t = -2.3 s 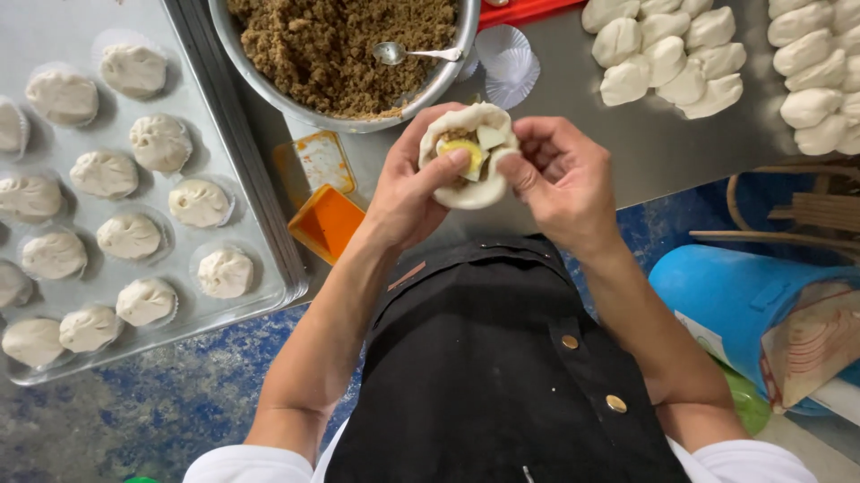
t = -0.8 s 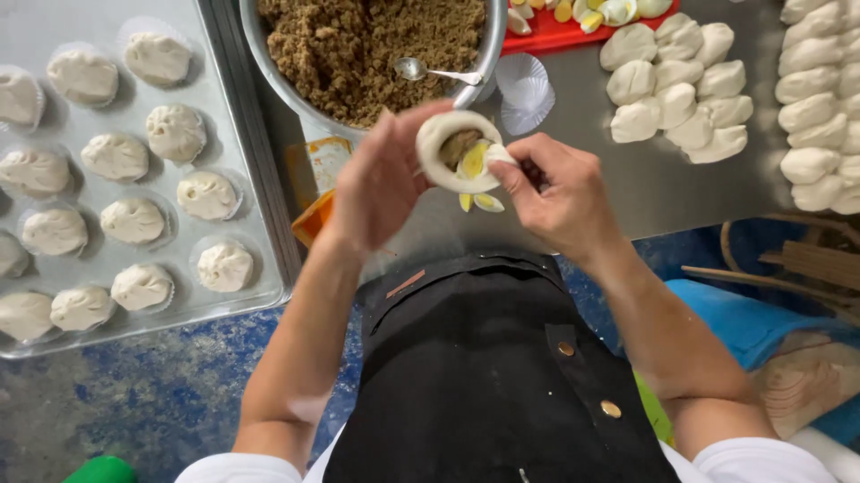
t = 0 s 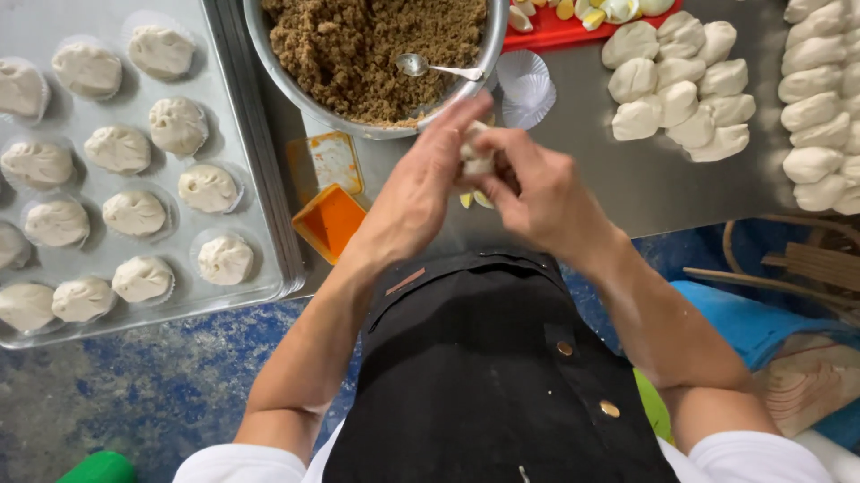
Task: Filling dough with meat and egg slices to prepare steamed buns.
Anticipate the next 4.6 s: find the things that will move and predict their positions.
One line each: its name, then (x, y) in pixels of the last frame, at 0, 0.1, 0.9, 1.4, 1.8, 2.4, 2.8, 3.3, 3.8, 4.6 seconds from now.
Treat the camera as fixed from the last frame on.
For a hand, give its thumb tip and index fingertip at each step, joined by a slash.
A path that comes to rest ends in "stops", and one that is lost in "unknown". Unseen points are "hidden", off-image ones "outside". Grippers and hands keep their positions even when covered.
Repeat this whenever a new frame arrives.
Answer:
white filled dough bun: (474, 154) (461, 149) (453, 157) (453, 125) (448, 140) (445, 126) (450, 133) (442, 164) (451, 191) (532, 102)
left hand: (435, 126)/(476, 99) (414, 110)/(448, 67) (406, 145)/(468, 118) (417, 110)/(459, 85) (409, 104)/(466, 118) (388, 83)/(456, 90) (406, 100)/(446, 79) (413, 99)/(448, 135) (425, 131)/(468, 175) (454, 151)/(477, 159)
right hand: (473, 178)/(482, 144) (474, 169)/(485, 152) (476, 166)/(485, 131) (475, 144)/(481, 123) (464, 164)/(470, 139) (469, 131)/(478, 118) (470, 142)/(474, 126) (462, 169)/(457, 132) (455, 211)/(457, 154) (524, 124)/(544, 89)

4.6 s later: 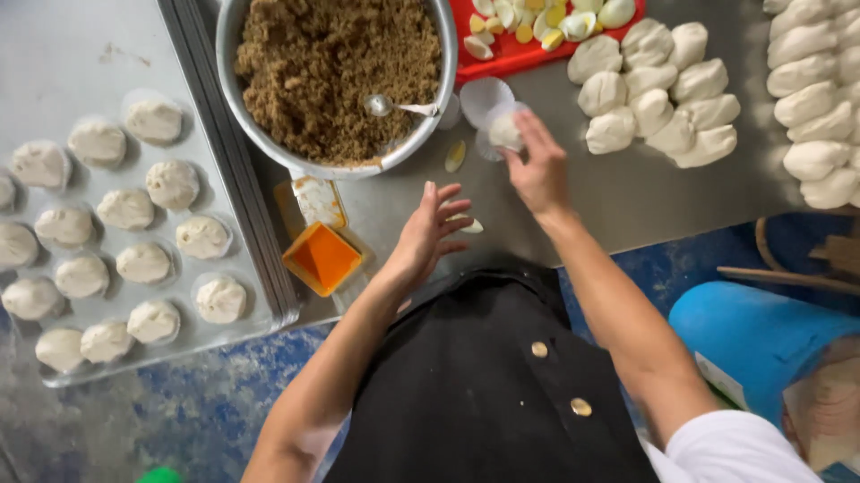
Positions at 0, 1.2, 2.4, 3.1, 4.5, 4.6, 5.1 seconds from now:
white filled dough bun: (505, 130) (573, 211) (578, 188) stops
white dough piece: (707, 146) (707, 146) (768, 175) (577, 259) (519, 335) (526, 343) (447, 346)
white paper liner: (497, 140) (581, 196) (573, 191) stops
left hand: (429, 186)/(458, 188) (593, 233)/(602, 205) (605, 264)/(596, 248) (480, 231)/(526, 187) (513, 337)/(536, 324) (514, 336)/(536, 323) (460, 374)/(469, 335)
right hand: (501, 150)/(515, 116) (620, 233)/(652, 196) (784, 180)/(803, 165) (592, 244)/(592, 209) (530, 334)/(513, 325) (516, 329)/(503, 321) (370, 167)/(378, 159)

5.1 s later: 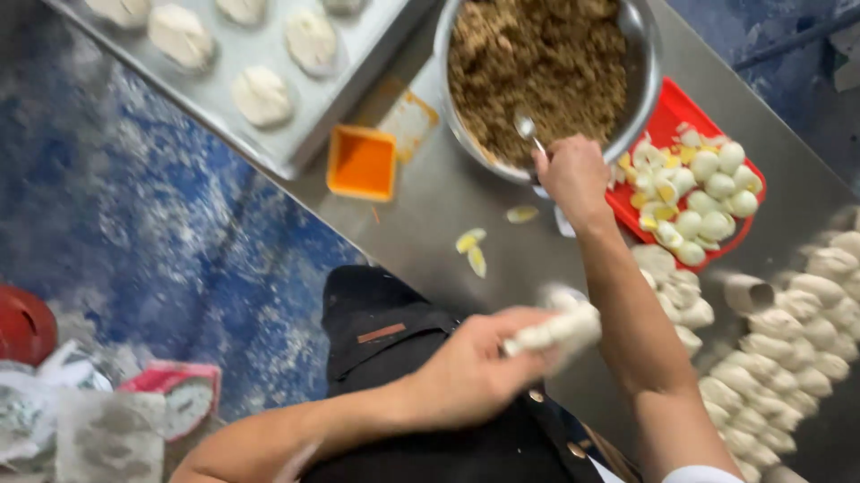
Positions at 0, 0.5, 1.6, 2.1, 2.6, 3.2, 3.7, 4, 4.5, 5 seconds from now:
white dough piece: (558, 331) (434, 121) (542, 89) (497, 73) (468, 72) (502, 67) (500, 64) (507, 62) (505, 84) (496, 139)
metal spoon: (532, 137) (517, 29) (541, 121) (546, 114) (526, 96) (530, 74) (548, 58) (555, 53) (567, 89) (566, 90)
left hand: (554, 362)/(579, 342) (438, 119)/(443, 112) (517, 76)/(541, 79) (486, 65)/(495, 63) (475, 68)/(479, 61) (507, 59)/(513, 52) (506, 60)/(509, 50) (508, 55)/(512, 49) (496, 64)/(509, 72) (484, 116)/(499, 123)
right hand: (541, 149)/(547, 152) (530, 39)/(529, 30) (565, 150)/(571, 119) (577, 119)/(569, 111) (547, 106)/(538, 101) (540, 96)/(547, 75) (537, 106)/(546, 84) (540, 109)/(550, 88) (555, 140)/(569, 121) (485, 242)/(500, 231)

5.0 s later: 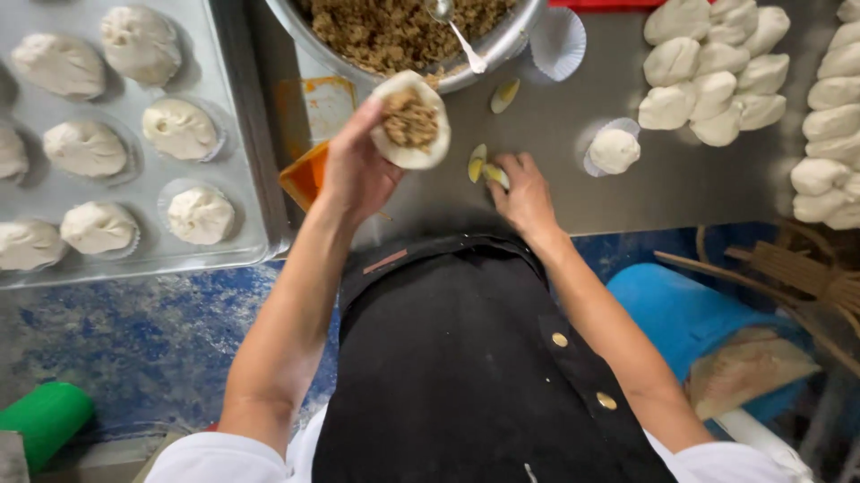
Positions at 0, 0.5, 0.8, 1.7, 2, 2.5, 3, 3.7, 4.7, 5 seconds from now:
white dough piece: (410, 121) (439, 135) (428, 132) (443, 112) (449, 126) (464, 154) (463, 155) (454, 137) (420, 130) (429, 155)
boiled egg wedge: (496, 176) (459, 137) (428, 129) (460, 95) (480, 112) (481, 133) hidden hidden hidden hidden
left hand: (379, 102)/(402, 81) (429, 131)/(442, 102) (432, 136)/(437, 96) (455, 138)/(437, 71) (470, 153)/(457, 82) (476, 161)/(485, 103) (470, 162)/(488, 117) (452, 151)/(467, 82) (369, 201)/(393, 71) (403, 211)/(428, 95)
right hand: (490, 181)/(496, 158) (455, 153)/(465, 133) (449, 166)/(440, 137) (491, 141)/(506, 122) (492, 144)/(506, 132) (493, 164)/(512, 132) (483, 160)/(484, 138) (463, 160)/(473, 129) (479, 148)/(467, 110) (476, 172)/(496, 134)

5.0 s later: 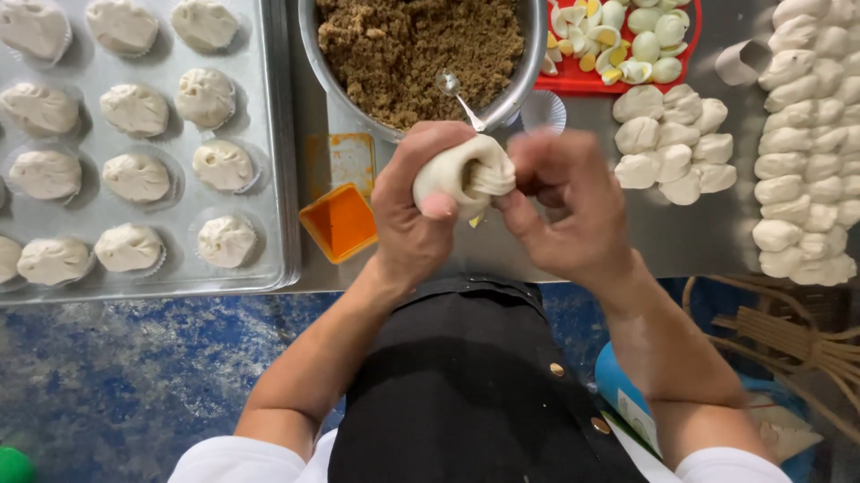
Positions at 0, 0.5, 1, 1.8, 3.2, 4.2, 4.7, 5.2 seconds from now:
white dough piece: (464, 177) (472, 192) (465, 160) (469, 214) (526, 164) (559, 171) (574, 174) (574, 174)
white dough piece: (637, 170) (637, 170) (637, 170) (637, 170) (637, 170) (600, 195) (534, 171) (469, 218)
white paper liner: hidden hidden (547, 113) (547, 113) (533, 170) (577, 183) stops
left hand: (449, 208)/(465, 135) (442, 169)/(505, 144) (404, 128)/(483, 124) (464, 176)/(484, 163) (523, 117)/(523, 118) (619, 97)/(668, 88) (558, 68)/(605, 36) (489, 161)/(506, 143)
right hand: (498, 196)/(514, 164) (495, 205)/(502, 180) (496, 169)/(502, 147) (495, 220)/(497, 209) (609, 148)/(604, 112) (688, 170)/(681, 141) (567, 82)/(645, 31) (507, 176)/(507, 164)

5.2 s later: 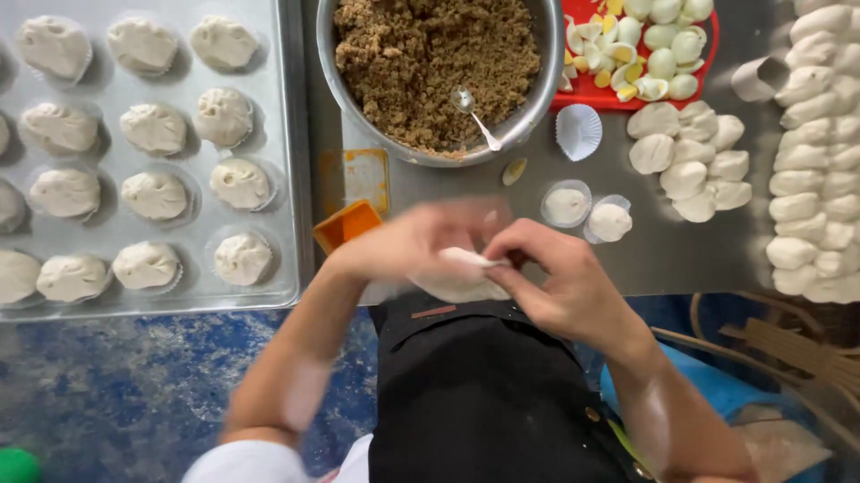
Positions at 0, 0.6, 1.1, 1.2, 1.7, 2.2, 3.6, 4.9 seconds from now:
white dough piece: (460, 274) (412, 198) (403, 167) (402, 171) (435, 85) (347, 108) (404, 123) (449, 168)
metal spoon: (474, 117) (460, 59) (457, 105) (460, 109) (432, 62) (440, 118) (470, 102) (470, 101)
boiled egg wedge: (480, 216) (480, 216) (480, 216) (480, 216) (480, 216) (480, 216) (480, 216) (449, 167)
left hand: (477, 247)/(495, 219) (386, 172)/(403, 172) (384, 140)/(391, 136) (384, 145)/(391, 139) (392, 56)/(422, 48) (314, 71)/(332, 64) (389, 101)/(399, 90) (455, 167)/(451, 136)
right hand: (494, 261)/(494, 249) (482, 72)/(489, 80) (472, 105)/(466, 105) (474, 105)/(470, 106) (470, 109)/(455, 76) (452, 101)/(446, 101) (505, 123)/(509, 100) (473, 185)/(469, 169)

